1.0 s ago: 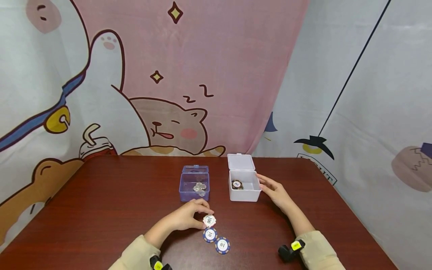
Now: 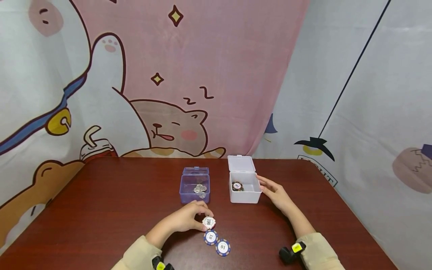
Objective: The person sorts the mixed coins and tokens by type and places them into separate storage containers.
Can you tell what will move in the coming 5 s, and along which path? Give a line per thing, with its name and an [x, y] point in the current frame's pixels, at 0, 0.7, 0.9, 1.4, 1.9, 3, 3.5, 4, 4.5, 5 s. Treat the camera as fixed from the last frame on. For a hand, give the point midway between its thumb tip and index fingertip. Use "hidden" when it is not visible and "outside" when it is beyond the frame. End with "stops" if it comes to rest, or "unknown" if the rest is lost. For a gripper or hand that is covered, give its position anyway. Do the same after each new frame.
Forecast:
white poker chip: [209, 223] [215, 211] [219, 209] [230, 198] [238, 188] [239, 180] [238, 185] stops
left hand: [215, 225] [221, 214] [225, 212] [237, 200] [244, 190] [246, 181] [245, 180] [244, 180] [240, 185] [235, 203]

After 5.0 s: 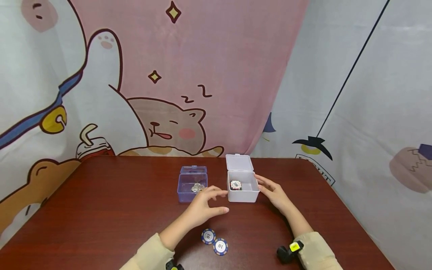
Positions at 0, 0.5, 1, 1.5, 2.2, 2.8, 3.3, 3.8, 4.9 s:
blue poker chip: [209, 236] [209, 236] [209, 236] [209, 236] [208, 238] [215, 222] [222, 204] [229, 189] [236, 178]
left hand: [233, 203] [225, 221] [218, 237] [215, 241] [215, 240] [222, 224] [229, 206] [237, 191] [243, 179]

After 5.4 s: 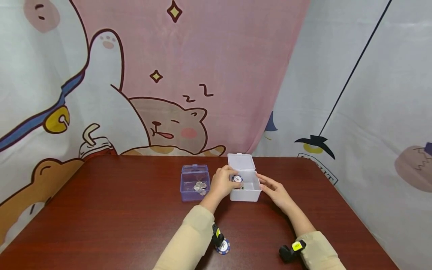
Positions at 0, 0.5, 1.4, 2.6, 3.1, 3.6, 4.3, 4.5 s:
left hand: [245, 178] [244, 177] [243, 197] [232, 240] [229, 249] stops

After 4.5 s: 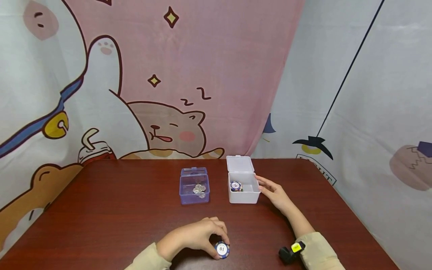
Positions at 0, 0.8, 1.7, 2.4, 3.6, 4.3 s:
blue poker chip: [222, 249] [226, 233] [233, 196] [236, 181] [236, 180] [235, 184]
left hand: [229, 253] [233, 236] [241, 198] [243, 181] stops

